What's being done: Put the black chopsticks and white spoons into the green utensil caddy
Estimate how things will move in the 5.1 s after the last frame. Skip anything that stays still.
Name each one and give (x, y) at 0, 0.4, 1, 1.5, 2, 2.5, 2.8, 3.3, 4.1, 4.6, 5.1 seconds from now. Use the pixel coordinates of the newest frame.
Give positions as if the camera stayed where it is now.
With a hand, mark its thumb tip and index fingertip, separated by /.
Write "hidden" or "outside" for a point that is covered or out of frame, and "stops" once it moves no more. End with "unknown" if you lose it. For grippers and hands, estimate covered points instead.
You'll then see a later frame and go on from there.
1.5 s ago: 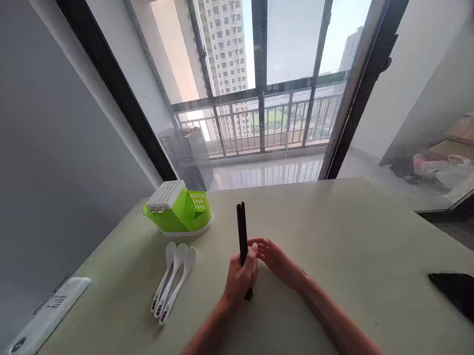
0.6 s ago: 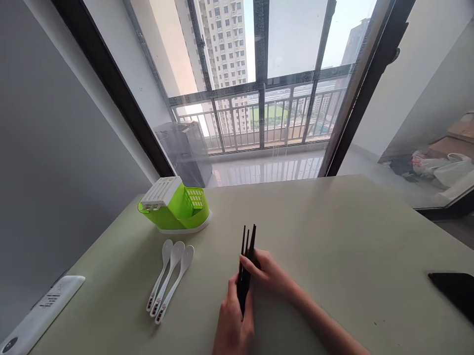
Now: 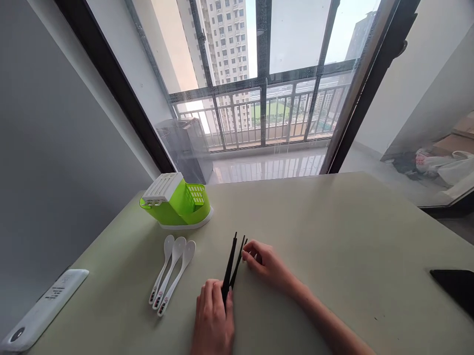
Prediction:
bunch of black chopsticks: (228, 280) (228, 277) (230, 283) (232, 290) stops
bunch of white spoons: (171, 272) (171, 272) (171, 272) (171, 272) (171, 272) (174, 273) (177, 269) (179, 270) (184, 274) stops
left hand: (229, 292)/(230, 289) (227, 285)/(227, 271) (224, 301)/(226, 271) unknown

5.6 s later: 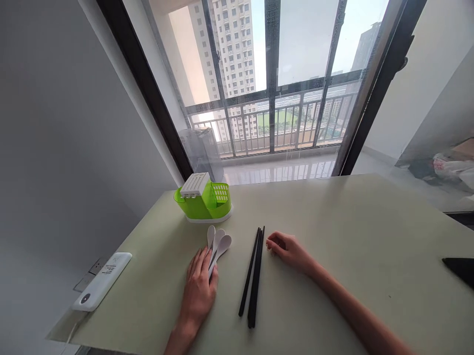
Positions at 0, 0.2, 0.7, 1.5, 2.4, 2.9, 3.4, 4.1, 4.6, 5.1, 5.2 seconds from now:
left hand: (215, 266)/(214, 250) (214, 265)/(215, 250) (214, 264)/(216, 249) (215, 264)/(218, 250) (205, 260)/(205, 257) (207, 260)/(206, 266) (212, 261)/(211, 261) (220, 265)/(215, 258) (218, 265)/(215, 263) (218, 266)/(216, 269) (219, 266)/(216, 270)

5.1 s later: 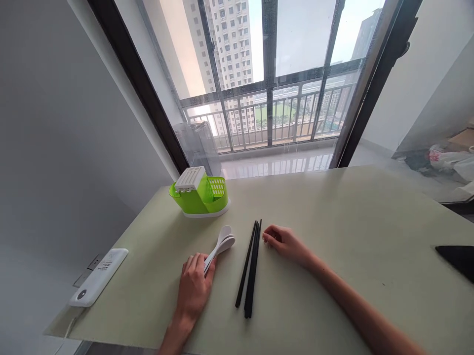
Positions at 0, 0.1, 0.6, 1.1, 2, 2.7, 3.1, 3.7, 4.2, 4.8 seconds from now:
bunch of white spoons: (215, 252) (214, 252) (216, 250) (252, 234) (272, 223) (287, 234) (290, 236) (290, 239) (289, 244) (289, 249)
left hand: (214, 260)/(212, 263) (214, 260)/(212, 264) (216, 261)/(214, 265) (252, 243)/(251, 248) (269, 227)/(270, 234) (278, 228)/(282, 235) (292, 240)/(294, 245) (303, 252)/(299, 260) (299, 268)/(294, 263) (295, 271)/(290, 268)
right hand: (263, 235)/(265, 241) (263, 235)/(265, 241) (262, 234)/(264, 241) (267, 225)/(268, 215) (284, 207)/(272, 212) (286, 207)/(272, 214) (293, 204)/(278, 210) (294, 206)/(284, 214) (285, 209)/(285, 211) (283, 216)/(283, 212)

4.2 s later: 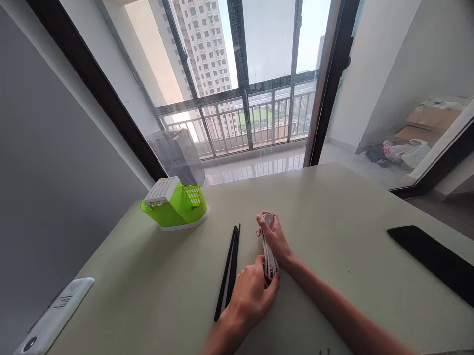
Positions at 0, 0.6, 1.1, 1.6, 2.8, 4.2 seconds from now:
bunch of white spoons: (268, 249) (268, 255) (268, 262) (269, 262) (272, 260) (272, 260)
green utensil caddy: (176, 204) (176, 204) (176, 204) (176, 204) (180, 204) (249, 193)
left hand: (276, 274)/(272, 268) (273, 277)/(269, 275) (275, 286)/(265, 291) (274, 288)/(263, 294) (176, 202)/(175, 194) (222, 209)/(219, 203)
right hand: (260, 216)/(262, 216) (259, 222)/(260, 218) (256, 229)/(249, 229) (252, 227)/(248, 230) (278, 204)/(271, 213) (283, 204)/(277, 212)

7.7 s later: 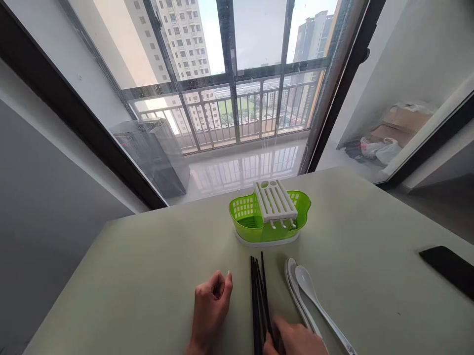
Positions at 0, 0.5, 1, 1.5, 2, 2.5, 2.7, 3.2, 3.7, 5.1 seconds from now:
left hand: (231, 275)/(219, 298) (240, 282)/(247, 302) (236, 286)/(233, 304) (235, 286)/(231, 307) (234, 282)/(231, 303) (232, 286)/(235, 302) (233, 287)/(234, 303) (237, 292)/(233, 307) (238, 296)/(233, 313) (237, 296)/(231, 312)

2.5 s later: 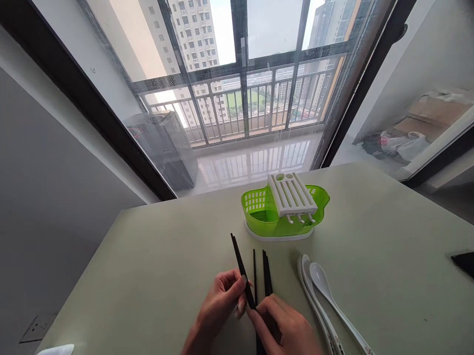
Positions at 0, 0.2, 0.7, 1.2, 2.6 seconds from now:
left hand: (244, 276)/(246, 292) (245, 277)/(245, 293) (249, 282)/(244, 297) (250, 286)/(244, 302) (249, 286)/(243, 301)

